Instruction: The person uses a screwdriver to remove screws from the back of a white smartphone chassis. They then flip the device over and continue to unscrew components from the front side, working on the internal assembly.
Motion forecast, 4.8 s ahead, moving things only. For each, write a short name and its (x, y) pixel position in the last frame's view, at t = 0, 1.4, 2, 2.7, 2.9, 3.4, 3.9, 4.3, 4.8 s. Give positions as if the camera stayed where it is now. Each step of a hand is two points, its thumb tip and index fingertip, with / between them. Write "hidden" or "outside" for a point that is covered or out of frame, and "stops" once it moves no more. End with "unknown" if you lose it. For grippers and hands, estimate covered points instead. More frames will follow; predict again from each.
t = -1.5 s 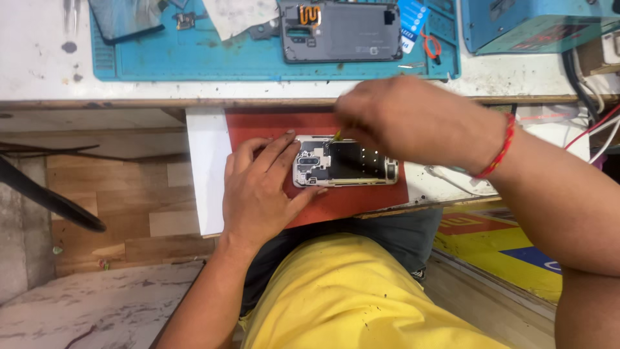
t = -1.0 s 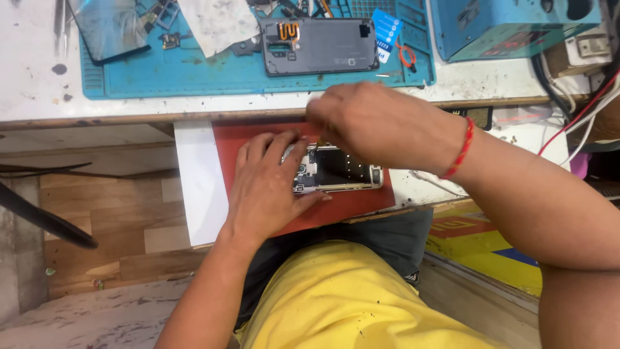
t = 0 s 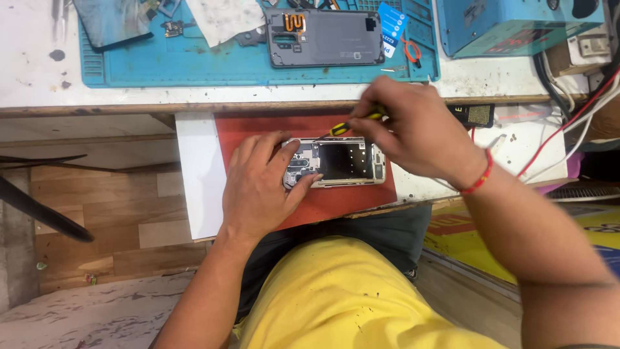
yellow and black screwdriver: (354, 123) (322, 128) (314, 127) (304, 124) (301, 124) (298, 126) (298, 128) (351, 128) (339, 148)
left hand: (315, 177)/(297, 143) (306, 193)/(287, 157) (304, 189)/(290, 156) (306, 189)/(289, 154) (306, 189)/(288, 154) (306, 189)/(288, 155) (306, 189)/(287, 156) (304, 179)/(283, 143) (306, 189)/(283, 147)
right hand: (357, 124)/(367, 112) (322, 133)/(325, 122) (307, 129)/(293, 119) (302, 118)/(306, 96) (302, 120)/(304, 106) (300, 121)/(302, 113) (300, 125)/(305, 114) (351, 126)/(358, 119) (339, 153)/(347, 144)

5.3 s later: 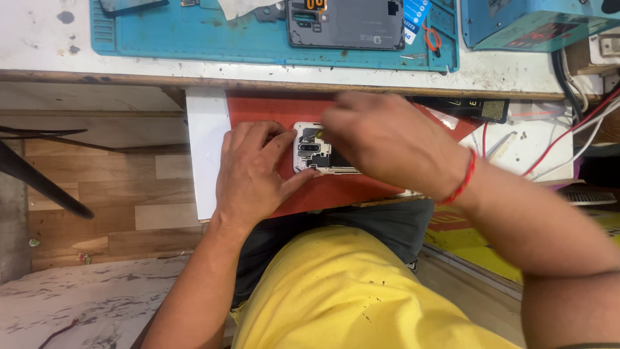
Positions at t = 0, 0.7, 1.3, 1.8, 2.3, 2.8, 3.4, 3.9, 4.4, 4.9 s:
white smartphone chassis: (339, 151) (346, 152) (346, 152) (346, 152) (344, 151) (343, 151) (346, 151) (347, 152) (346, 156) (349, 160)
yellow and black screwdriver: (322, 134) (320, 126) (327, 111) (328, 114) (335, 110) (327, 115) (316, 116) stops
right hand: (335, 141)/(341, 134) (320, 121)/(327, 101) (319, 129)/(320, 97) (325, 128)/(322, 102) (333, 119)/(339, 102) (317, 126)/(336, 102) (321, 118)/(329, 97) (315, 123)/(314, 96) (317, 130)/(313, 96) (314, 131)/(314, 97)

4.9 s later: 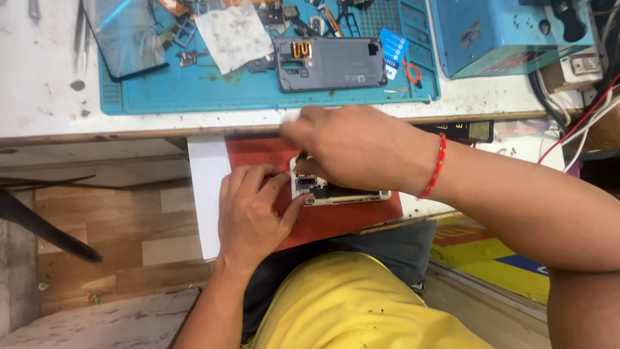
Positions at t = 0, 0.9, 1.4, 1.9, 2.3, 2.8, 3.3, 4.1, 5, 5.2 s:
white smartphone chassis: (340, 190) (337, 184) (335, 184) (334, 184) (334, 184) (337, 185) (336, 181) (339, 206) stops
yellow and black screwdriver: (302, 157) (346, 155) (358, 176) (351, 182) (332, 178) (334, 180) (331, 177) (331, 185) (342, 172) (337, 185)
left hand: (305, 198)/(288, 177) (302, 195)/(287, 178) (300, 196)/(288, 171) (301, 197)/(289, 173) (301, 200)/(289, 175) (308, 215)/(291, 168) (305, 208)/(288, 174) (375, 330)/(361, 275) outside/(422, 309) outside/(446, 314)
right hand: (303, 168)/(301, 137) (351, 161)/(356, 147) (361, 183)/(365, 174) (350, 193)/(363, 175) (349, 178)/(346, 161) (344, 186)/(344, 170) (340, 183)/(338, 170) (336, 191)/(337, 175) (348, 181)/(351, 163) (351, 189)/(350, 174)

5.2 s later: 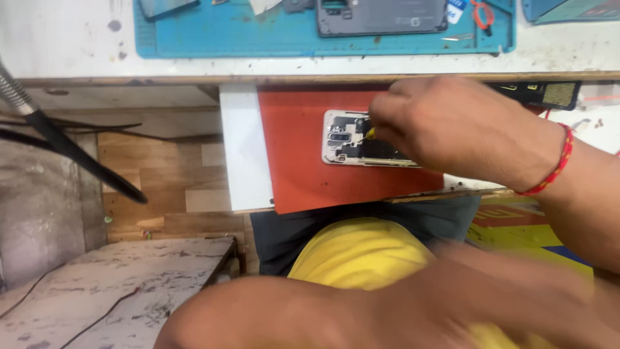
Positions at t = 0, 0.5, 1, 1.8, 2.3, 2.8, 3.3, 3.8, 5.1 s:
white smartphone chassis: (374, 142) (374, 137) (374, 138) (374, 133) (367, 135) (368, 134) (374, 134) (373, 132) (367, 131)
yellow and black screwdriver: (373, 132) (379, 122) (375, 125) (373, 106) (349, 115) (348, 118) (352, 114) (353, 114) (365, 124)
left hand: (497, 323)/(483, 276) (347, 170)/(322, 124) (343, 163)/(324, 125) (343, 163)/(323, 124) (340, 162)/(324, 124) (337, 161)/(321, 130) stops
right hand: (388, 137)/(389, 120) (386, 134)/(381, 115) (382, 131)/(378, 113) (374, 112)/(380, 97) (373, 122)/(368, 112) (378, 119)/(371, 102) (362, 117)/(368, 95) (362, 112)/(369, 98) (370, 135)/(383, 118)

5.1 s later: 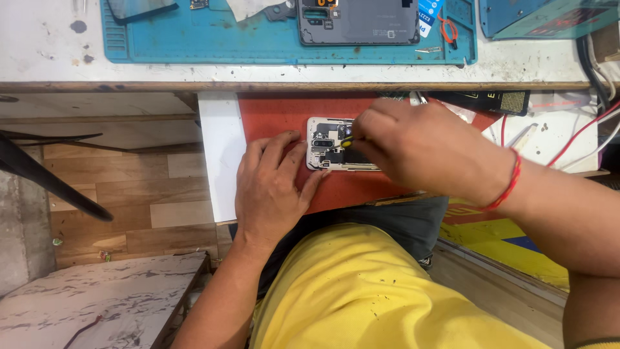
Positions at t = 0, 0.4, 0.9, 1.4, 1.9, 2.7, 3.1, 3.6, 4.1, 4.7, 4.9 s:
white smartphone chassis: (355, 147) (340, 145) (356, 150) (355, 151) (350, 156) (355, 152) (354, 152) (358, 149) (359, 146) (352, 153) (351, 149)
yellow and black screwdriver: (352, 141) (353, 140) (355, 139) (355, 141) (339, 146) (342, 140) (341, 141) (348, 139) (467, 130) (463, 142) (462, 145)
left hand: (323, 172)/(305, 144) (322, 174)/(305, 144) (323, 174)/(305, 144) (323, 175)/(305, 145) (322, 174)/(305, 144) (322, 175)/(306, 146) (322, 176)/(306, 145) (323, 175)/(307, 146) (322, 179)/(313, 123) (316, 178)/(330, 108) (313, 174)/(323, 105)
right hand: (357, 151)/(369, 135) (376, 151)/(354, 139) (355, 148)/(367, 136) (354, 151)/(368, 140) (361, 160)/(361, 151) (354, 144)/(353, 123) (358, 145)/(363, 131) (362, 144)/(359, 127) (454, 132)/(462, 130) (368, 169)/(369, 120) (371, 163)/(365, 140)

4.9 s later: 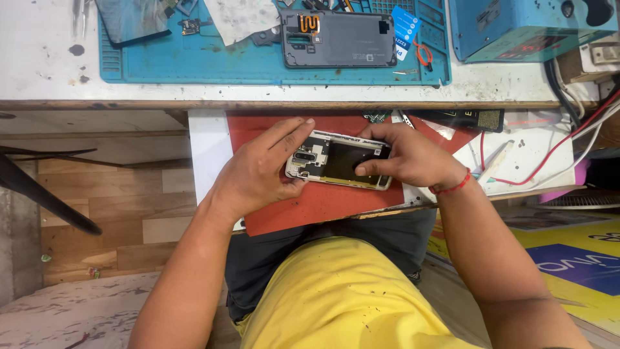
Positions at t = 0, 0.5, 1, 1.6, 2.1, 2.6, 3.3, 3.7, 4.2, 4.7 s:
white smartphone chassis: (340, 160) (322, 178) (321, 176) (438, 129) (439, 118) (447, 115) (379, 138) (328, 171) (325, 161) (318, 161)
yellow and black screwdriver: (445, 156) (443, 164) (443, 164) (443, 164) (443, 164) (443, 164) (443, 164) (436, 165) (448, 157) (460, 150)
left hand: (304, 184)/(312, 119) (246, 155)/(280, 128) (263, 151)/(292, 128) outside/(329, 11) outside/(335, 21) unknown
right hand: (359, 173)/(353, 151) (359, 198)/(344, 181) (355, 202)/(342, 187) (448, 158)/(456, 127) (449, 149)/(458, 121) (457, 148)/(468, 122) (392, 171)/(395, 146) (425, 174)/(429, 160) (442, 172)/(449, 153) (461, 163)/(463, 155)

